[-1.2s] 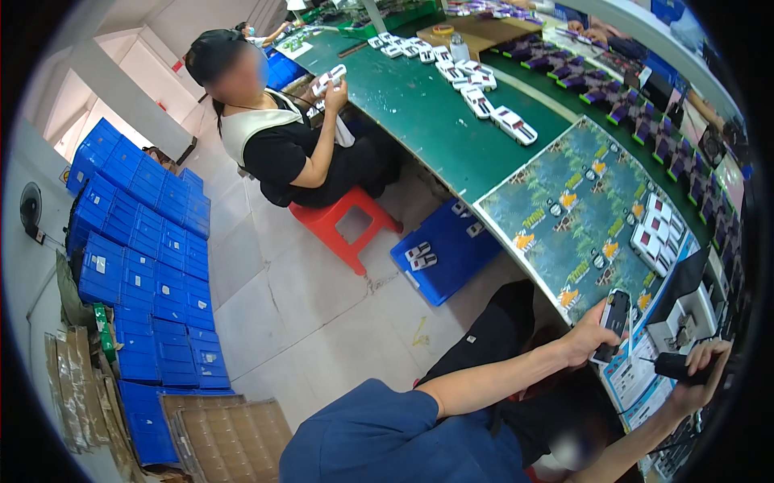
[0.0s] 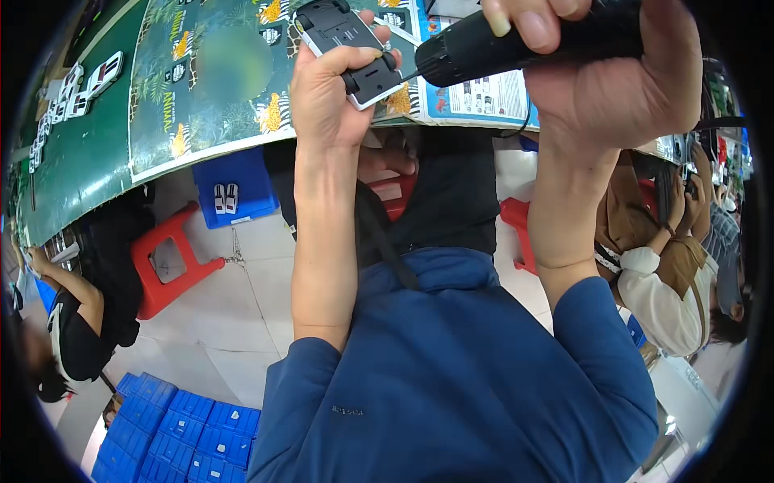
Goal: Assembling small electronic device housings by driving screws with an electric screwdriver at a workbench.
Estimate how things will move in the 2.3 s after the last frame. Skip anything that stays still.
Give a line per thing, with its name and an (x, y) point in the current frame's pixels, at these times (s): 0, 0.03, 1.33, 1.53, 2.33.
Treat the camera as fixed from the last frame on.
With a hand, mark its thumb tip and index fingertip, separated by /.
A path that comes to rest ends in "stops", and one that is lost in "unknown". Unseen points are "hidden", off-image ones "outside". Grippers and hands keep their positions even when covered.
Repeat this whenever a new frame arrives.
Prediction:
white toy car with black chassis: (348, 51) (348, 52) (343, 53) (346, 50) (324, 36)
black electric screwdriver: (538, 36) (534, 41) (470, 14) (475, 2) (530, 10)
left hand: (366, 54)/(345, 14) (367, 54)/(347, 15) (360, 57)/(343, 18) (361, 55)/(348, 17) outside

